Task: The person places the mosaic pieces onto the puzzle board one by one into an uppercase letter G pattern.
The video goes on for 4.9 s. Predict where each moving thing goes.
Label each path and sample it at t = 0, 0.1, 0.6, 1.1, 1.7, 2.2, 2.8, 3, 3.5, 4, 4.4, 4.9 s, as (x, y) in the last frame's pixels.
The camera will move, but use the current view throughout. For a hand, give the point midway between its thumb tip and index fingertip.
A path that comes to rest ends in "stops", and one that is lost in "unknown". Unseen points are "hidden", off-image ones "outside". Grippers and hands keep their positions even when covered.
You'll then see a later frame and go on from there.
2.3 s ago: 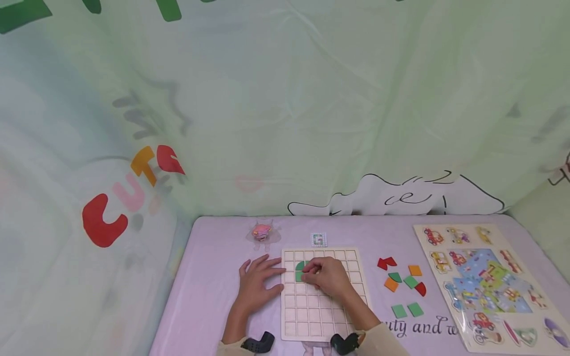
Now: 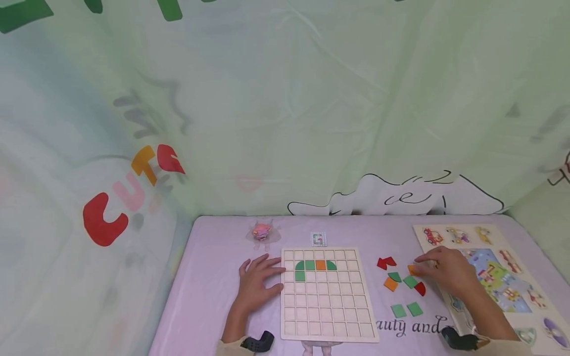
orange square tile: (413, 270) (413, 270) (414, 269) (413, 270) (405, 266) (368, 263) (322, 271) (311, 275) (301, 284) stops
right hand: (426, 265) (427, 267) (426, 270) (424, 272) (417, 266) (377, 256) (333, 267) (324, 273) (314, 281) stops

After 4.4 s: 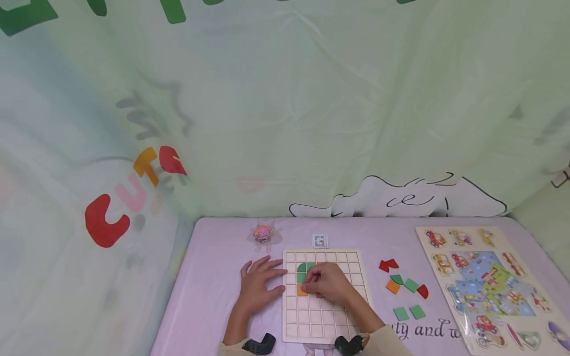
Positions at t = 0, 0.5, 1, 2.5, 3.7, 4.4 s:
right hand: (316, 287) (316, 287) (330, 278) (426, 282) (424, 285) (415, 287)

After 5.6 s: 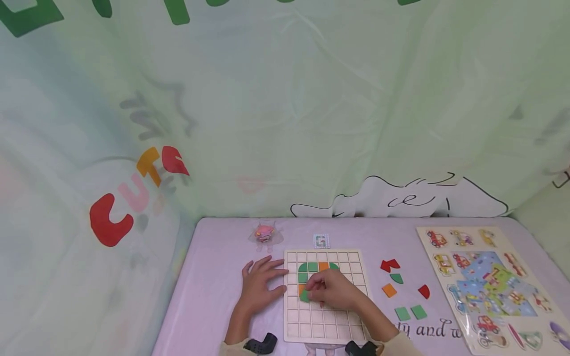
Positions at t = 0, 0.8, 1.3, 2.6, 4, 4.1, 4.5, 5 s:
green square tile: (305, 296) (304, 302) (304, 303) (305, 315) (305, 301) stops
right hand: (320, 293) (319, 299) (319, 299) (320, 309) (320, 298) stops

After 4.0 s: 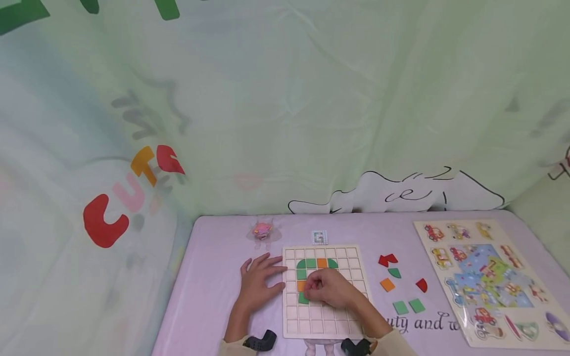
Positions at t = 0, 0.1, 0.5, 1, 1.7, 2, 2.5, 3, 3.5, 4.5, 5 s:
red quarter-circle tile: (392, 258) (392, 258) (392, 258) (392, 258) (392, 258) (392, 258) (392, 258) (391, 257) (391, 257) (385, 259) (358, 266)
right hand: (318, 294) (318, 294) (317, 293) (317, 291) (319, 296) (319, 296) (349, 273) (396, 253) (403, 257) (394, 261) (368, 266)

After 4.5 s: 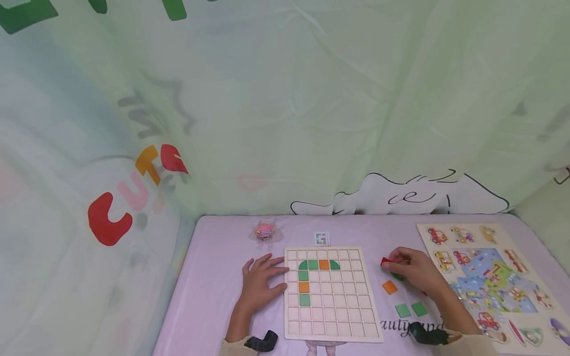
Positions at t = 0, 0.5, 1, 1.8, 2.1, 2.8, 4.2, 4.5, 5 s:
red quarter-circle tile: (387, 261) (360, 268) (335, 283) (309, 303) (306, 311) stops
right hand: (397, 263) (371, 268) (347, 282) (322, 301) (320, 308) (321, 311) (325, 309) (340, 300) (383, 274)

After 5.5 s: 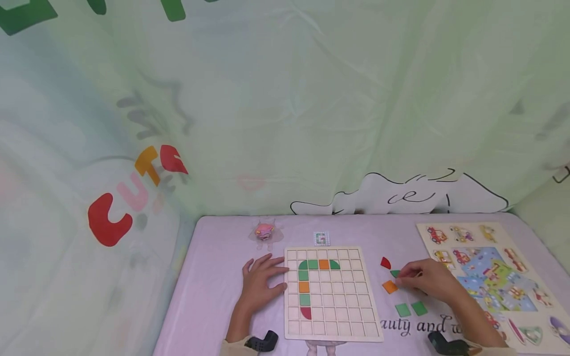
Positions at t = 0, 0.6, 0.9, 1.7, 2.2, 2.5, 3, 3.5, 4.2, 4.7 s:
green square tile: (419, 309) (419, 308) (414, 300) (412, 303) (390, 288) (367, 289) (338, 297) (324, 306) (317, 311) (317, 313)
right hand: (409, 280) (427, 300) (424, 295) (424, 299) (406, 288) (379, 285) (351, 293) (338, 303) (331, 307) (332, 309)

